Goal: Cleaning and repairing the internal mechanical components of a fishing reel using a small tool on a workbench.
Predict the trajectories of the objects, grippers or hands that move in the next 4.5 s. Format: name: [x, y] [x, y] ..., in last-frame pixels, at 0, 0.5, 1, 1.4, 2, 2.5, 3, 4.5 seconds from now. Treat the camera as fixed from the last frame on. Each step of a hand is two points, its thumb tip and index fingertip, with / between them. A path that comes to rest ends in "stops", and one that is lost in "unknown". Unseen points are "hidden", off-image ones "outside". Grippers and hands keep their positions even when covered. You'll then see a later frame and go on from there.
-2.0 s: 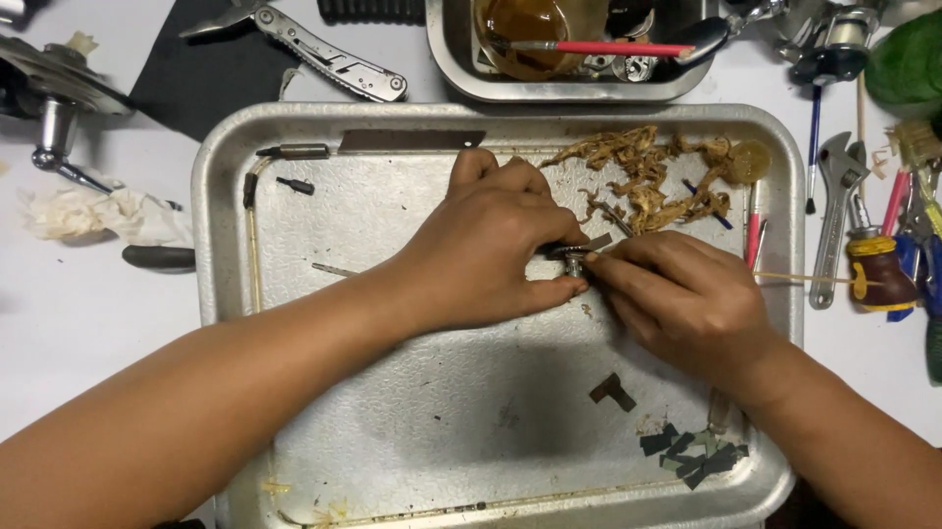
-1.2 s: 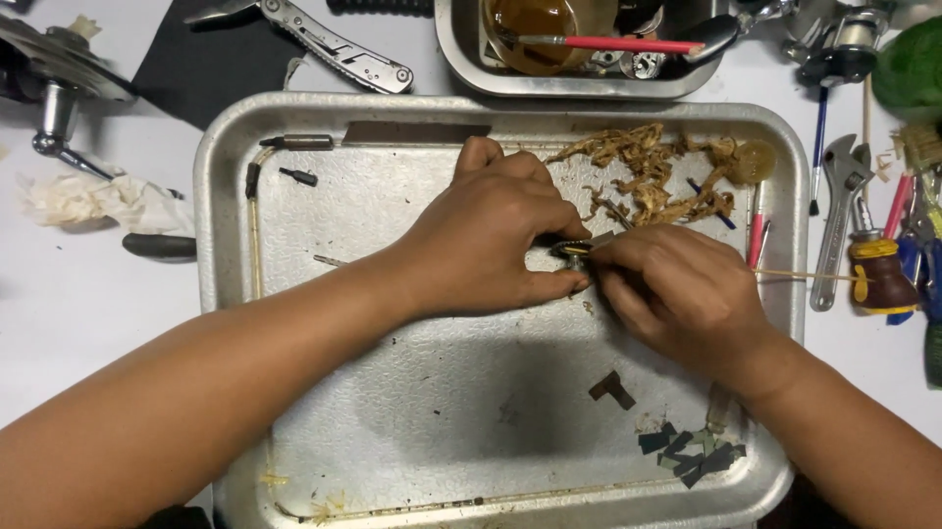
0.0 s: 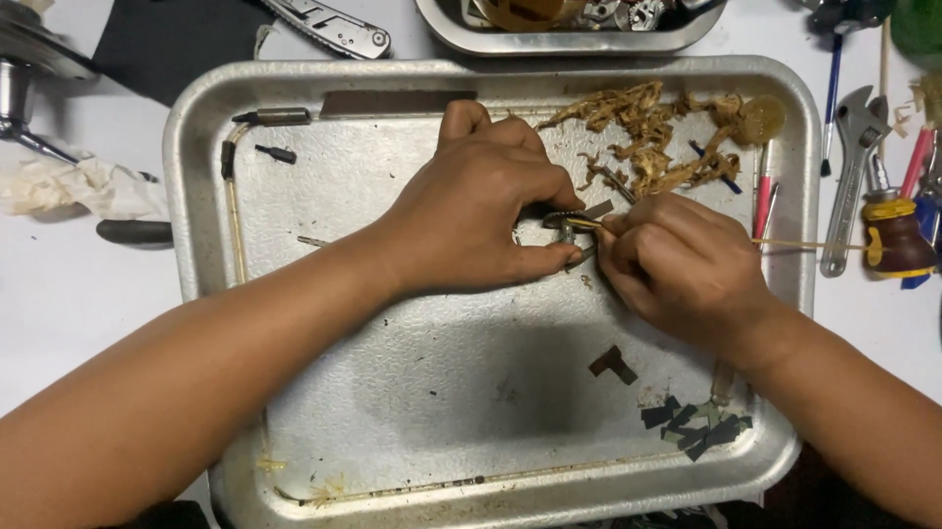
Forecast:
thin wooden skewer: [764, 241] [768, 239] [770, 235] [816, 232] [830, 225] [783, 233] [774, 249] [777, 265]
left hand: [579, 262]/[570, 222] [580, 262]/[576, 223] [581, 257]/[588, 223] [580, 257]/[592, 216] [578, 259]/[571, 222] [586, 260]/[596, 222] [581, 260]/[575, 227] [583, 262]/[584, 222]
right hand: [596, 240]/[630, 264] [596, 236]/[633, 263] [591, 236]/[632, 264] [624, 237]/[647, 235] [635, 228]/[641, 221] [596, 244]/[621, 246] [593, 245]/[592, 231] [598, 238]/[594, 230]

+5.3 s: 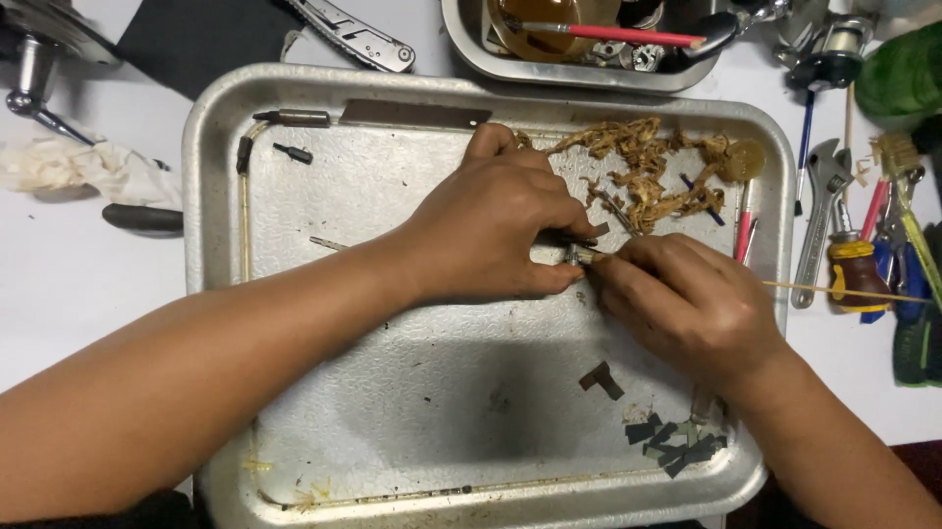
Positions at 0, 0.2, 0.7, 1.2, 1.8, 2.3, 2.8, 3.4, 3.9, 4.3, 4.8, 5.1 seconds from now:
thin wooden skewer: [774, 285] [795, 280] [757, 272] [753, 281] [750, 284] [768, 287] [773, 284] [811, 267] [792, 266] [782, 267] [749, 284] [743, 290]
left hand: [585, 279]/[590, 244] [585, 279]/[586, 244] [586, 275]/[577, 247] [582, 275]/[569, 245] [582, 273]/[567, 248] [584, 277]/[569, 243] [582, 278]/[567, 245] [583, 283]/[575, 235] [567, 281]/[574, 234] [570, 285]/[583, 227] [578, 277]/[570, 252] [575, 277]/[567, 252]
right hand: [594, 277]/[603, 260] [618, 265]/[632, 258] [588, 259]/[590, 245] [589, 258]/[592, 246] [587, 257]/[592, 246] [599, 266]/[607, 255] [604, 269]/[614, 252] [637, 258]/[658, 257] [617, 270]/[640, 262] [608, 272]/[632, 263] [590, 258]/[580, 252] [586, 263]/[581, 256]

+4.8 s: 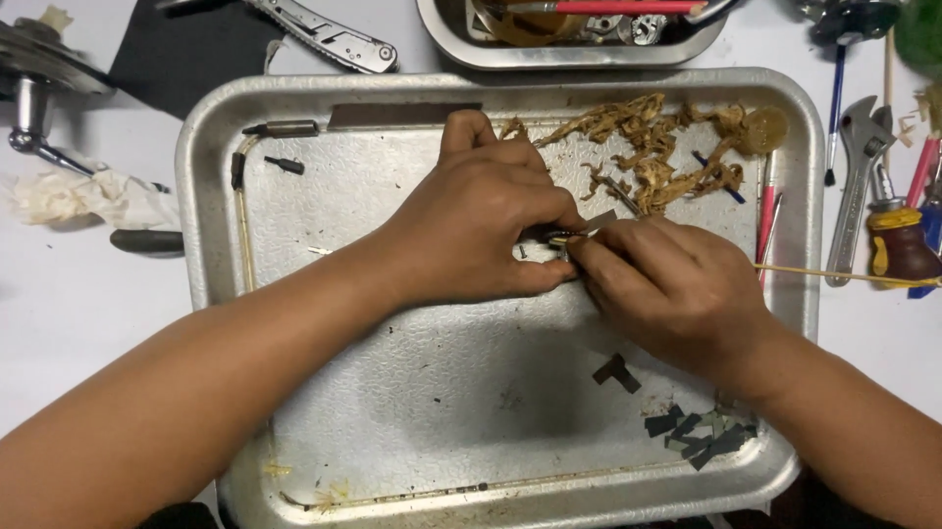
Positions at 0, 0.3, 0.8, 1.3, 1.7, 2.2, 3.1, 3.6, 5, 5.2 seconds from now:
left hand: [578, 268]/[570, 241] [577, 267]/[567, 242] [577, 281]/[569, 243] [573, 269]/[563, 242] [577, 273]/[568, 237] [576, 275]/[569, 237] [577, 275]/[560, 239] [574, 274]/[554, 243] stops

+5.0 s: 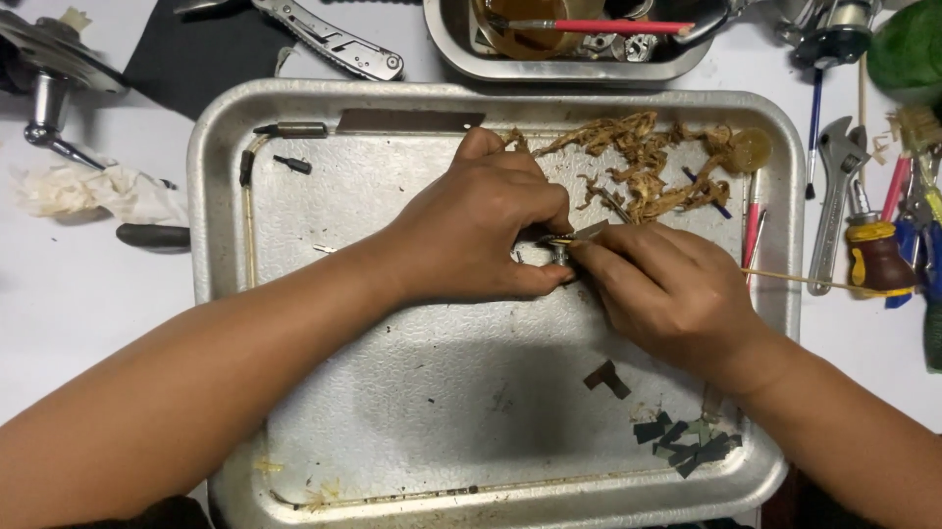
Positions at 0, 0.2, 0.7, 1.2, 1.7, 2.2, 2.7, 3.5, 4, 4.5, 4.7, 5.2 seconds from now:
small metal gear with shaft: [558, 247] [559, 248] [559, 246] [588, 231] [596, 222] [595, 223] [594, 205] [597, 212] [591, 215] [566, 164] [535, 151] [522, 154]
thin wooden skewer: [751, 272] [754, 286] [764, 289] [876, 264] [836, 210] [805, 279] stops
left hand: [567, 278]/[550, 244] [569, 280]/[549, 244] [573, 281]/[549, 244] [589, 275]/[617, 207] [574, 248]/[628, 196] [559, 236]/[647, 132] [562, 223]/[626, 100] [587, 230]/[602, 199] [584, 213]/[622, 182] [548, 157]/[586, 132] [522, 131]/[559, 122] [521, 136]/[538, 117]
right hand: [587, 254]/[583, 245] [587, 260]/[583, 247] [600, 261]/[591, 247] [685, 235]/[668, 219] [657, 311]/[634, 287] [619, 240]/[626, 199] [610, 215]/[606, 197] [608, 217]/[589, 196] [605, 219]/[594, 192] [674, 180]/[662, 170] [706, 193]/[707, 202] [683, 218]/[671, 188]

